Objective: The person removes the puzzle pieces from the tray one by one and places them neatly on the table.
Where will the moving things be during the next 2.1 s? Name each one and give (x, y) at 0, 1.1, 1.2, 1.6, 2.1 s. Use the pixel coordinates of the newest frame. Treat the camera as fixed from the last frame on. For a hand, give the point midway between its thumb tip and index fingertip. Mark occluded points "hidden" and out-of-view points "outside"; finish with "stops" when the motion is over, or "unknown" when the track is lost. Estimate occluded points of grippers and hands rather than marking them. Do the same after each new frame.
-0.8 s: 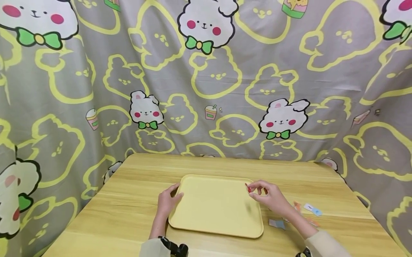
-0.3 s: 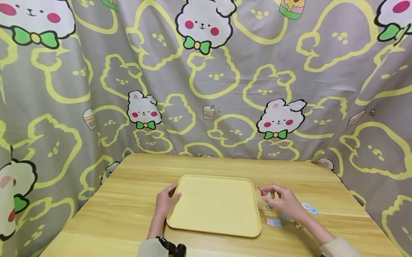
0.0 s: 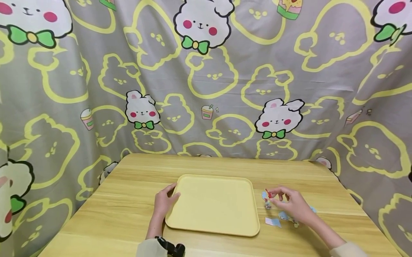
small red puzzle piece: (270, 194) (310, 207) (313, 207) (324, 211) (322, 216)
right hand: (270, 198) (312, 210) (315, 211) (327, 215) (325, 221)

